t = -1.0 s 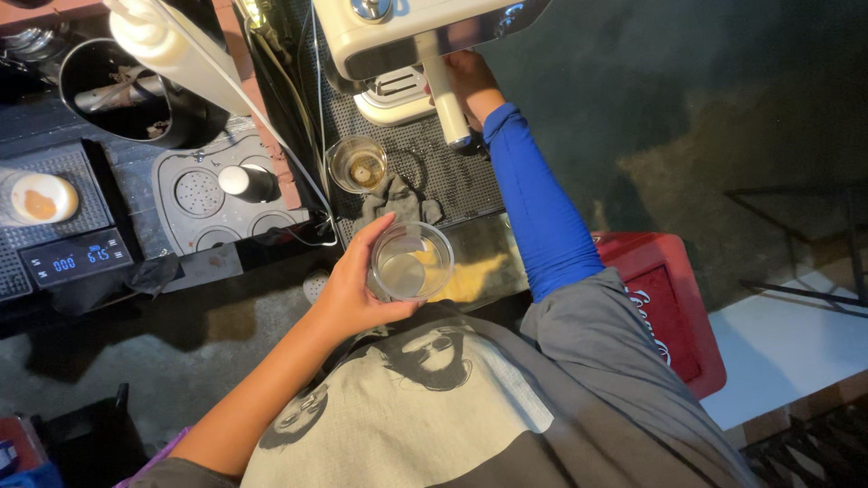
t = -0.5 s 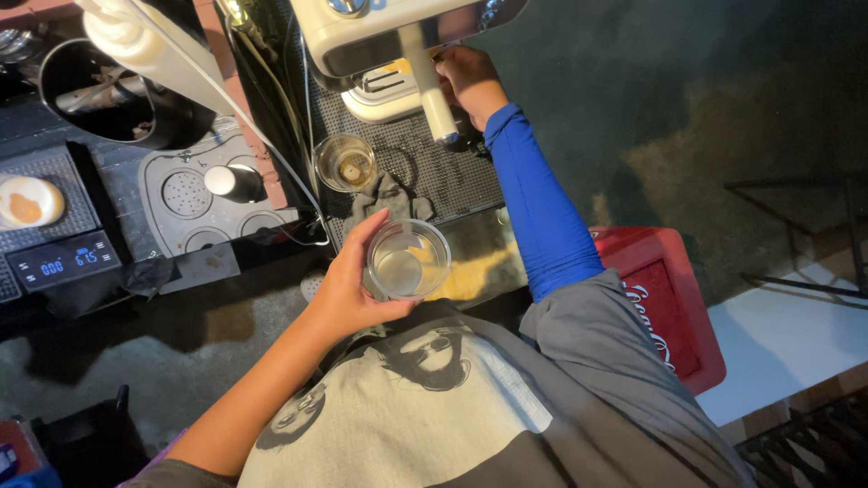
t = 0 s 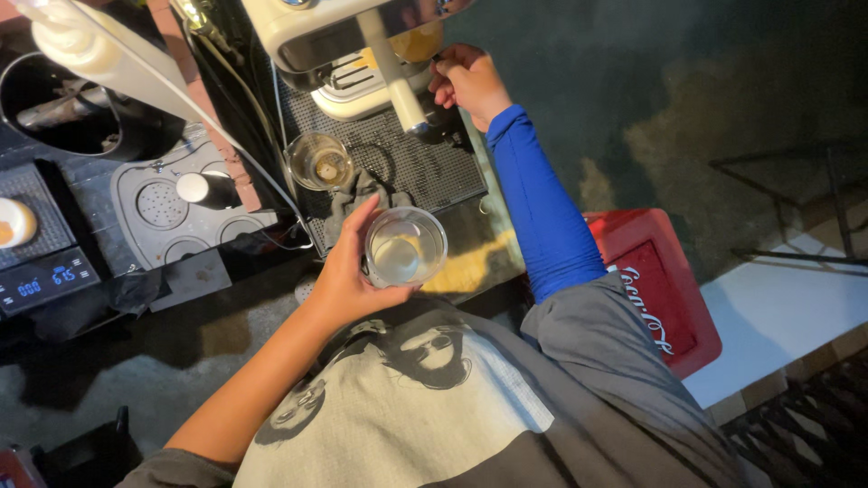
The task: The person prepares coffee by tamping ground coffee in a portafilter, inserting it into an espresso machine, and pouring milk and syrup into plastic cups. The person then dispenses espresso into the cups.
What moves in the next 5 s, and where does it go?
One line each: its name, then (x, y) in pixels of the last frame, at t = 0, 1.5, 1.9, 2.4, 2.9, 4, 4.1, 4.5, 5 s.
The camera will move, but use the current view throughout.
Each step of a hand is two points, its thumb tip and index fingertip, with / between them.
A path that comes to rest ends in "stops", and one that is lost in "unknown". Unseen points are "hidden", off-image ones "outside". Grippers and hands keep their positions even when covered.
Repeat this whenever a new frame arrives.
small clear plastic cup: (404, 248) (528, 141) (495, 160) (352, 274) (268, 287) outside outside outside outside
small black espresso pitcher: (418, 42) (571, 111) (546, 87) hidden hidden hidden hidden hidden hidden
left hand: (411, 289)/(372, 197) (534, 178)/(501, 78) (504, 205)/(463, 108) (369, 314)/(307, 233) (302, 321)/(202, 262) outside outside outside outside
right hand: (441, 64)/(434, 70) (594, 171)/(601, 160) (577, 124)/(571, 127) (402, 45)/(394, 54) outside (455, 135)/(448, 149) (342, 177)/(348, 205) (146, 276)/(174, 266) (146, 308)/(174, 264)

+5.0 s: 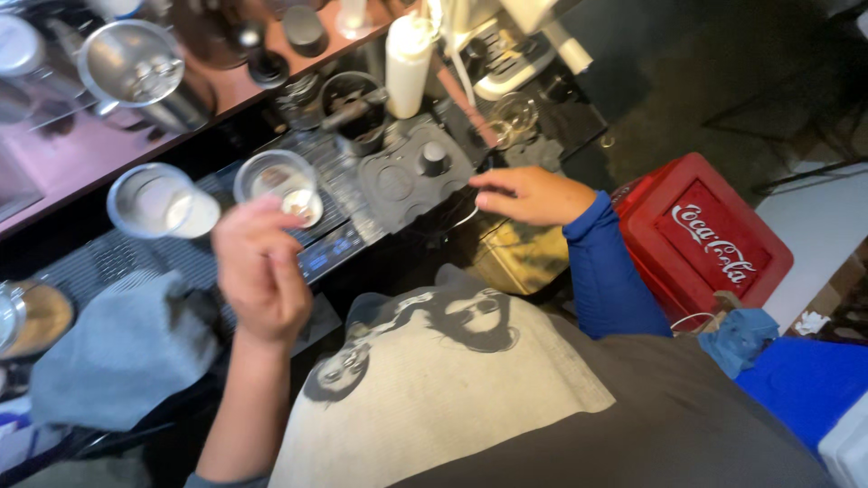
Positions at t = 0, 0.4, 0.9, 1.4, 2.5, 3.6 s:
left hand: (281, 238)/(293, 248) (437, 200)/(439, 220) (494, 172)/(489, 171) (502, 172)/(497, 173) (484, 175)/(480, 174) outside
right hand: (479, 203)/(470, 183) (580, 87)/(572, 87) (569, 43)/outside (573, 45)/outside (587, 25)/(580, 18) outside

